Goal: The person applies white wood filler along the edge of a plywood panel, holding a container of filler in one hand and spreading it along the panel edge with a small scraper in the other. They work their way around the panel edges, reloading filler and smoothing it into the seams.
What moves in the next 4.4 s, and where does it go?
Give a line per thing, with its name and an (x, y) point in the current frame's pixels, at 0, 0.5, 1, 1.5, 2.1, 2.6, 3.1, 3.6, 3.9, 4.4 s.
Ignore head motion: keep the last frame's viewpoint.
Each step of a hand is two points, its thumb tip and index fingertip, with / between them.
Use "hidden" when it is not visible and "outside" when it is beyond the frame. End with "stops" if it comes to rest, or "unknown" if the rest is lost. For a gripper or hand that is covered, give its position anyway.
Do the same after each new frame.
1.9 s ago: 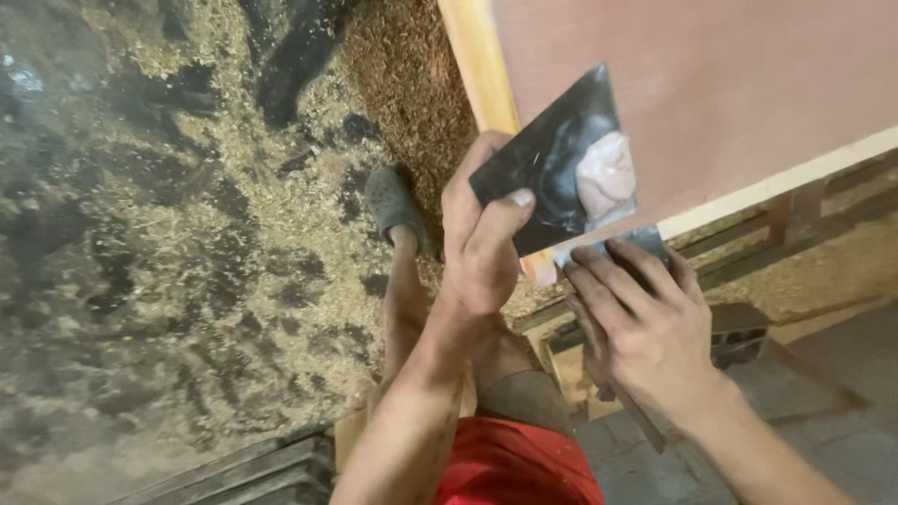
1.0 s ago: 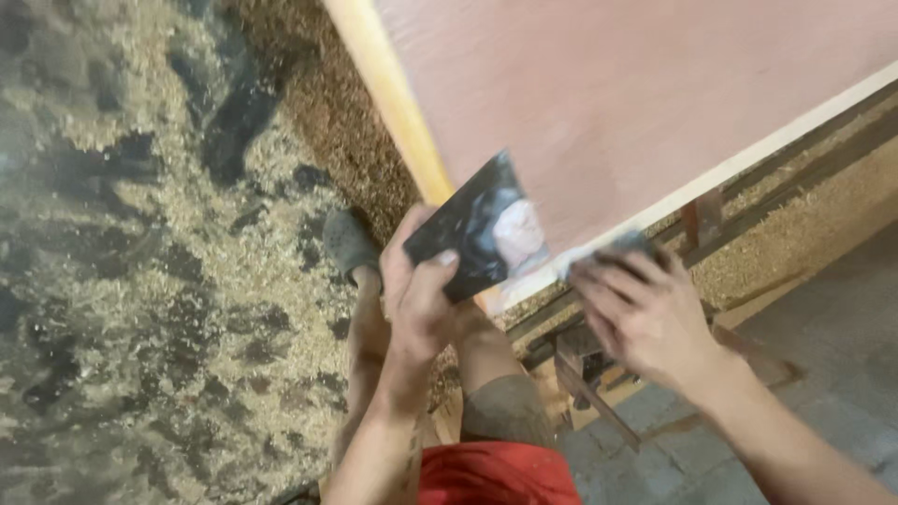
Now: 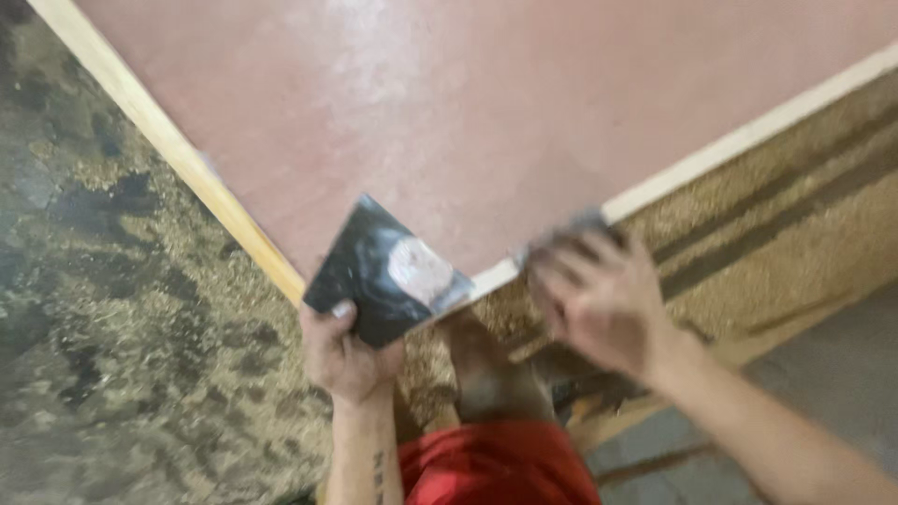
metal plate with a lump of filler: (383, 275) (299, 292) (239, 307) (207, 316) (227, 338) (296, 298) (391, 262) (376, 241) (361, 240) (373, 235)
small metal scraper: (571, 245) (542, 281) (466, 308) (404, 372) (457, 372) (536, 281) (583, 254) (536, 259) (513, 286) (482, 256)
left hand: (338, 303)/(357, 286) (262, 334)/(267, 293) (201, 343)/(213, 314) (168, 346)/(197, 326) (196, 372)/(213, 349) (253, 327)/(261, 318) (346, 289)/(362, 262) (330, 275)/(354, 248) (315, 269)/(330, 263) (337, 262)/(345, 218)
right hand: (531, 282)/(528, 262) (501, 310)/(495, 296) (441, 343)/(434, 321) (382, 399)/(368, 364) (440, 394)/(438, 375) (513, 319)/(509, 299) (556, 292)/(550, 272) (479, 291)/(495, 288) (483, 322)/(474, 312) (466, 306)/(459, 270)

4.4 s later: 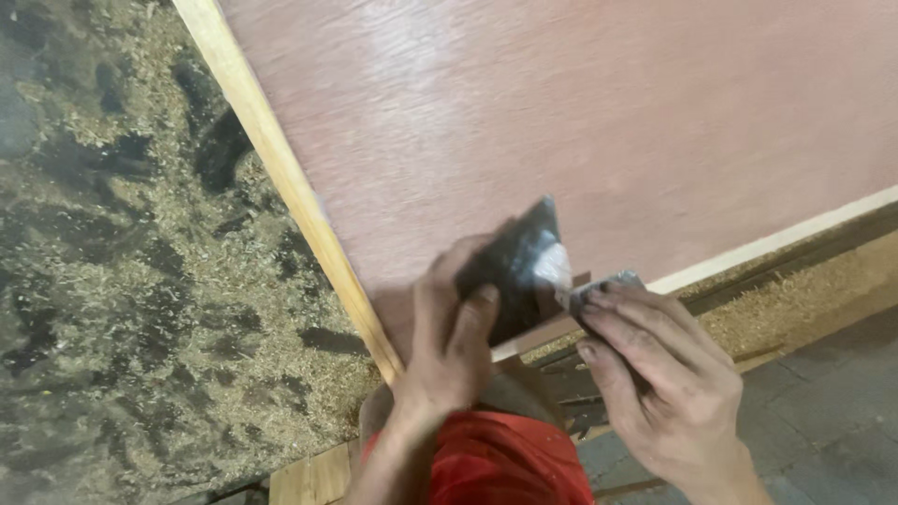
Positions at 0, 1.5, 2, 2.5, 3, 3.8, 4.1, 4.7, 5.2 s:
metal plate with a lump of filler: (516, 274) (620, 281) (624, 283) (617, 245) (579, 202) (660, 202) (720, 196) (816, 171) (808, 168)
small metal scraper: (609, 307) (690, 356) (730, 327) (691, 361) (618, 319) (689, 282) (718, 285) (820, 228) (861, 215)
left hand: (476, 291)/(490, 254) (576, 283)/(604, 270) (581, 288)/(604, 286) (597, 276)/(617, 258) (562, 219)/(573, 201) (620, 207)/(643, 192) (681, 194)/(709, 183) (782, 166)/(805, 145) (784, 160)/(785, 136)
right hand: (584, 346)/(588, 316) (681, 388)/(681, 367) (695, 377)/(700, 355) (662, 373)/(649, 360) (585, 350)/(585, 320) (655, 317)/(655, 294) (691, 312)/(687, 287) (761, 284)/(762, 258) (812, 252)/(818, 243)

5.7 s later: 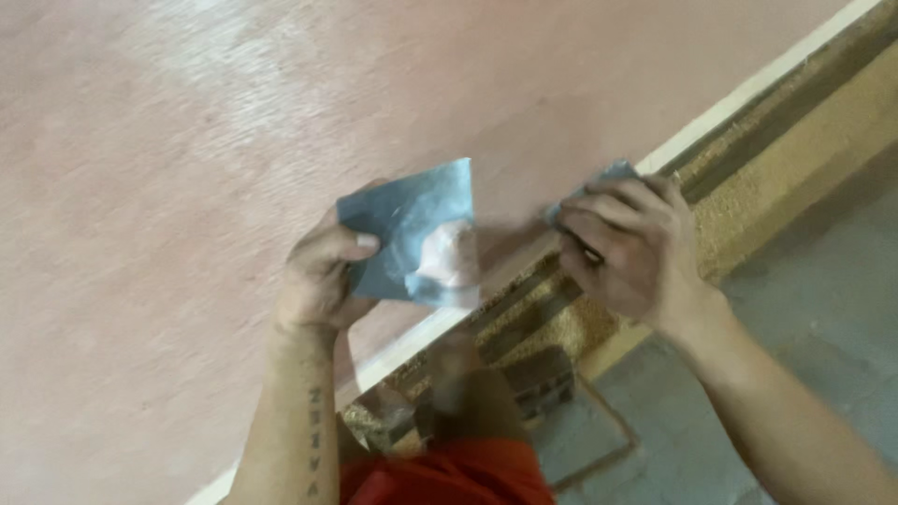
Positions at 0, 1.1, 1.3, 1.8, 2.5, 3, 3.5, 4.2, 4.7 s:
metal plate with a lump of filler: (414, 237) (394, 252) (316, 340) (219, 432) outside outside outside (165, 463) (377, 307)
small metal scraper: (599, 201) (614, 206) (568, 238) (504, 260) (401, 378) (314, 404) (272, 459) (568, 325) (572, 221)
left hand: (365, 248)/(396, 203) (348, 275)/(369, 218) (275, 365)/(291, 318) (183, 468)/(186, 413) outside outside outside outside/(144, 470) (344, 344)/(337, 291)
right hand: (547, 287)/(562, 278) (574, 217)/(574, 213) (546, 246)/(545, 235) (483, 275)/(480, 259) (396, 375)/(391, 367) (302, 412)/(308, 400) (257, 468)/(266, 451) (557, 331)/(544, 317) (543, 248)/(538, 234)

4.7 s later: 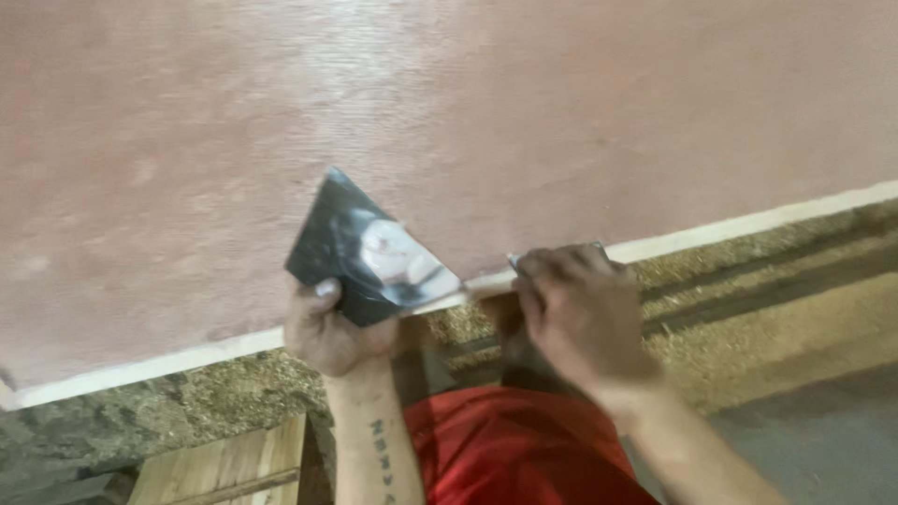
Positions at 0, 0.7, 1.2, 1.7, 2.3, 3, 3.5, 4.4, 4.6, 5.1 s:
metal plate with a lump of filler: (365, 255) (294, 267) (353, 251) (517, 217) (700, 128) (672, 135) (630, 145) (612, 121) (605, 121) (577, 108)
small metal scraper: (558, 265) (480, 289) (623, 298) (704, 233) (788, 219) (788, 245) (738, 261) (640, 275) (666, 294) (729, 260)
left hand: (325, 273)/(339, 227) (253, 293)/(261, 237) (318, 273)/(334, 246) (478, 234)/(499, 198) (663, 139)/(680, 103) (635, 141)/(656, 98) (590, 157)/(609, 113) (559, 124)/(584, 89) (557, 123)/(579, 84) (533, 116)/(559, 87)
right hand: (524, 277)/(527, 266) (447, 307)/(445, 291) (603, 306)/(600, 292) (642, 282)/(641, 270) (752, 230)/(748, 226) (751, 251)/(747, 241) (714, 257)/(718, 245) (598, 292)/(603, 289) (660, 294)/(651, 286) (702, 274)/(701, 275)

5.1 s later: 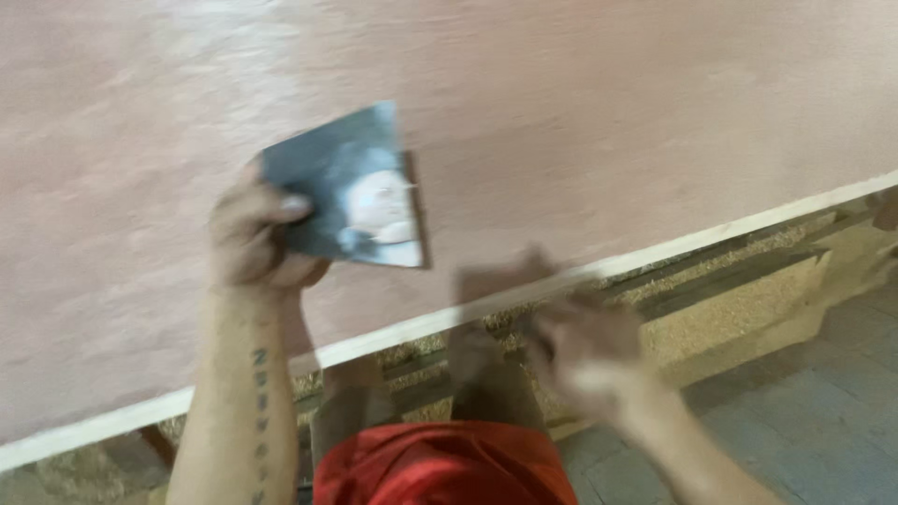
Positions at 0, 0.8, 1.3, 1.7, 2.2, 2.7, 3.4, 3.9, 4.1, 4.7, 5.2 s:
metal plate with a lump of filler: (347, 189) (641, 182) (602, 188) (589, 194) (611, 190) (610, 196) (470, 143) (478, 141) (474, 138) (596, 223) (743, 223)
small metal scraper: (561, 320) (686, 249) (730, 252) (747, 229) (692, 253) (651, 285) (574, 301) (532, 288) (496, 322) (787, 252) (881, 269)
left hand: (292, 200)/(319, 168) (602, 195)/(628, 156) (571, 194)/(596, 158) (553, 203)/(556, 164) (581, 195)/(604, 166) (569, 204)/(593, 163) (424, 162)/(449, 115) (428, 155)/(461, 103) (425, 153)/(454, 101) (563, 236)/(573, 207) (727, 231)/(726, 208)
right hand: (536, 335)/(538, 335) (642, 268)/(647, 258) (691, 252)/(695, 252) (712, 257)/(696, 254) (666, 257)/(669, 253) (617, 298)/(618, 287) (534, 319)/(538, 310) (500, 321)/(505, 301) (470, 376)/(465, 343) (892, 256)/(810, 227) outside

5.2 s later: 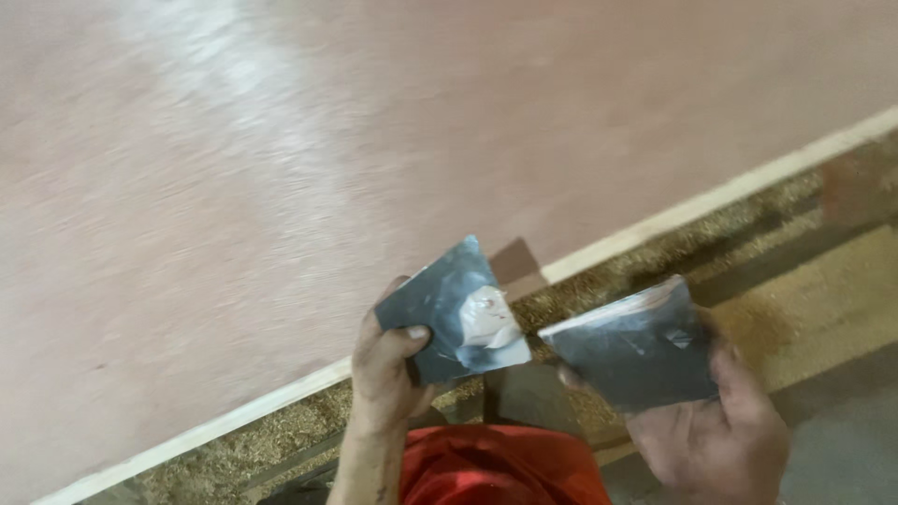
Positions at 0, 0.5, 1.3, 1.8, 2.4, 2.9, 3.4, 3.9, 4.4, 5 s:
metal plate with a lump of filler: (452, 316) (543, 355) (723, 499) outside outside (466, 431) (366, 216) (399, 201) (403, 198) (503, 170)
small metal scraper: (634, 348) outside outside outside outside outside (544, 350) (542, 297) (598, 265) (657, 211)
left hand: (422, 332)/(432, 303) (491, 372)/(513, 300) outside/(646, 434) outside outside (413, 489)/(418, 427) (324, 224)/(348, 181) (356, 210)/(387, 167) (363, 210)/(391, 170) (466, 187)/(485, 144)
right hand: (731, 344)/(666, 304) outside outside outside outside outside (530, 364)/(519, 331) (515, 310)/(507, 299) (571, 282)/(560, 274) (616, 248)/(608, 237)

